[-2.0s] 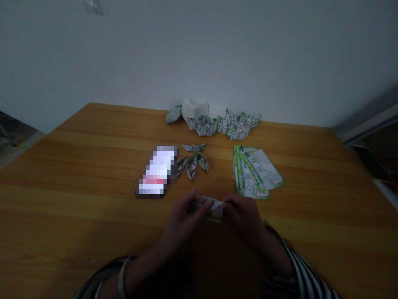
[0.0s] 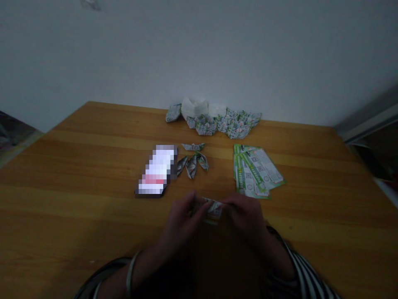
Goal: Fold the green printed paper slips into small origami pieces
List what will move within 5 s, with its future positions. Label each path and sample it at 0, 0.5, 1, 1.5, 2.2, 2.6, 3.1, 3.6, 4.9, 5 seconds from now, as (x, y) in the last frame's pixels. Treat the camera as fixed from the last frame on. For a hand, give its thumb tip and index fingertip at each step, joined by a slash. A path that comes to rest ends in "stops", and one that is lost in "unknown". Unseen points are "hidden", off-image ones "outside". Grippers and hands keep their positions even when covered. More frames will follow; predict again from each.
folded green and white printed paper slip: (213, 210) (212, 210) (212, 206) (210, 207) (210, 215) (212, 216) (215, 207) (215, 205) (222, 198) (222, 198)
left hand: (210, 203)/(204, 210) (209, 205)/(205, 211) (207, 209)/(208, 214) (209, 202)/(209, 194) (209, 210)/(212, 214) (205, 209)/(211, 213) (201, 204)/(206, 208) (205, 206)/(211, 200) (212, 200)/(209, 187) (213, 200)/(214, 193)
right hand: (223, 204)/(217, 208) (219, 203)/(220, 209) (219, 207)/(221, 209) (221, 205)/(221, 209) (215, 209)/(218, 217) (218, 203)/(221, 217) (208, 213)/(208, 213) (222, 204)/(215, 202) (223, 199)/(232, 186) (223, 200)/(229, 186)

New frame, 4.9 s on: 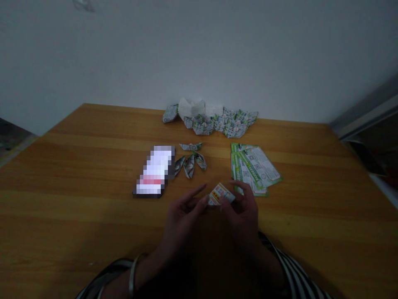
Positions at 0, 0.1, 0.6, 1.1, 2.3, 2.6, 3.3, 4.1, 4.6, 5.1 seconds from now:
folded green and white printed paper slip: (220, 196) (220, 196) (218, 194) (212, 207) (211, 198) (210, 197) (210, 197) (207, 200) (212, 202) (213, 202)
left hand: (210, 198)/(207, 186) (211, 198)/(212, 192) (211, 200)/(212, 191) (213, 203)/(209, 204) (207, 196)/(210, 191) (207, 199)/(207, 187) (207, 203)/(209, 182) (204, 206)/(207, 188) (206, 199)/(209, 194) (210, 208)/(214, 196)
right hand: (221, 197)/(229, 184) (221, 198)/(227, 184) (218, 197)/(219, 183) (218, 203)/(214, 201) (219, 201)/(220, 207) (216, 202)/(215, 203) (208, 210)/(206, 184) (213, 207)/(207, 192) (219, 202)/(212, 187) (222, 205)/(213, 185)

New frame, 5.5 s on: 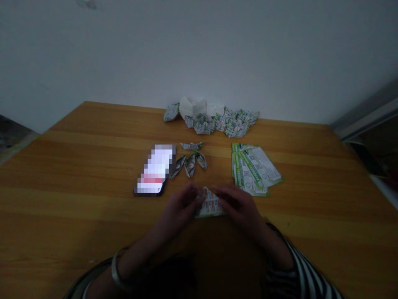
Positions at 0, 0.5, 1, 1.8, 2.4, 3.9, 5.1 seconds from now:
folded green and white printed paper slip: (210, 203) (212, 201) (210, 197) (212, 203) (210, 196) (215, 200) (218, 202)
left hand: (206, 198)/(205, 196) (212, 218)/(212, 193) (208, 203)/(210, 191) (205, 195)/(209, 191) (208, 201)/(210, 194) (208, 209)/(214, 194) (215, 204)/(223, 205)
right hand: (220, 201)/(212, 189) (220, 212)/(215, 189) (220, 207)/(214, 188) (222, 196)/(220, 195) (219, 204)/(216, 195) (226, 200)/(219, 200) (216, 205)/(217, 204)

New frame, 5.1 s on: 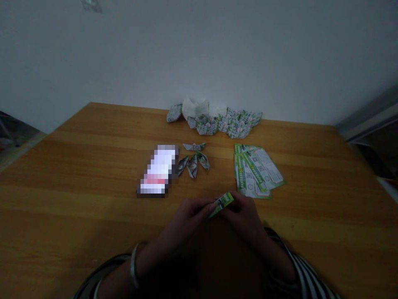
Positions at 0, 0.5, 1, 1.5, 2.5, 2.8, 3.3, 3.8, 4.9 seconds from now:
folded green and white printed paper slip: (221, 203) (213, 202) (218, 198) (214, 202) (219, 200) (214, 197) (220, 205) (217, 214) (213, 199)
left hand: (218, 205)/(225, 206) (213, 197)/(220, 204) (219, 203)/(225, 211) (216, 203)/(221, 217) (218, 209)/(227, 203) (209, 204)/(216, 208) (216, 209)/(228, 209) (215, 215)/(228, 208) (210, 203)/(217, 186)
right hand: (218, 207)/(219, 206) (213, 213)/(212, 200) (214, 210)/(218, 209) (213, 204)/(211, 205) (213, 205)/(210, 196) (218, 201)/(212, 190) (224, 200)/(217, 205) (226, 199)/(218, 201) (221, 207)/(214, 191)

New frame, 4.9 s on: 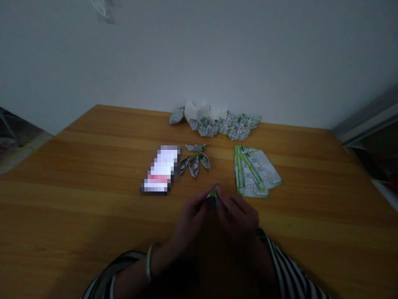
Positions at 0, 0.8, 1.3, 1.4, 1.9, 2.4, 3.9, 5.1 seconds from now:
left hand: (211, 201)/(217, 185) (206, 195)/(212, 182) (206, 199)/(211, 183) (206, 199)/(212, 184) (206, 204)/(216, 187) (209, 207)/(218, 187) (212, 194)/(214, 195) (208, 196)/(210, 199)
right hand: (221, 204)/(215, 189) (219, 197)/(218, 180) (220, 202)/(216, 188) (221, 201)/(217, 188) (223, 201)/(219, 189) (225, 200)/(219, 187) (216, 202)/(214, 192) (216, 205)/(212, 202)

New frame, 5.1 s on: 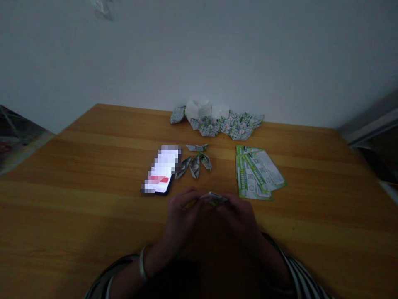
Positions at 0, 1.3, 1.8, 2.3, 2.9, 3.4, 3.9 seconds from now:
left hand: (209, 198)/(211, 201) (216, 209)/(219, 191) (214, 204)/(220, 195) (213, 200)/(218, 197) (215, 207)/(222, 203) (213, 195)/(214, 188) (216, 197)/(216, 188)
right hand: (217, 207)/(214, 204) (222, 214)/(220, 193) (224, 211)/(221, 199) (225, 206)/(223, 198) (227, 207)/(225, 205) (223, 201)/(225, 206) (225, 197)/(227, 203)

